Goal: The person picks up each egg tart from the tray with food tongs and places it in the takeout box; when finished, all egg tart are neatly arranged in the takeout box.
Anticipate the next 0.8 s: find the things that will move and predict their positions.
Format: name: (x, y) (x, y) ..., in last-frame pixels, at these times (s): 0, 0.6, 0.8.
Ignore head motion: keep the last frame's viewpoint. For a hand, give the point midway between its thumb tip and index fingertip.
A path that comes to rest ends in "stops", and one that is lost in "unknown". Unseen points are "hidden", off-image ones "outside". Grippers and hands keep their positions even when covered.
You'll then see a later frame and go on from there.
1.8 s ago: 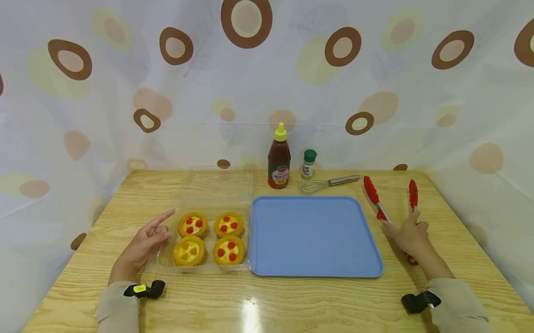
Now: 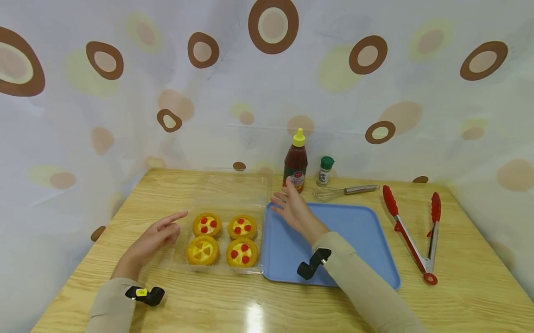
left hand: (193, 217) (188, 212) (180, 209)
right hand: (290, 182) (284, 166) (283, 171)

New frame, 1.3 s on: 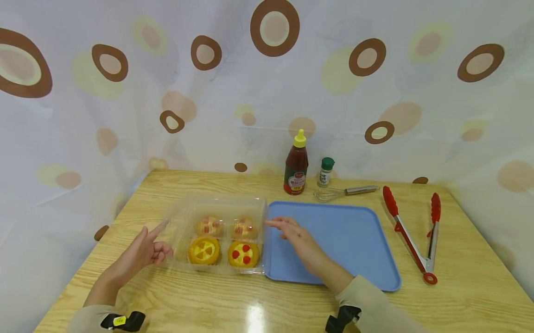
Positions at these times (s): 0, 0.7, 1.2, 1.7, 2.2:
clear plastic takeout box: (220, 234) (221, 237) (226, 219) stops
left hand: (170, 219) (179, 236) (188, 221) (186, 219) (188, 223)
right hand: (278, 219) (269, 244) (270, 227) stops

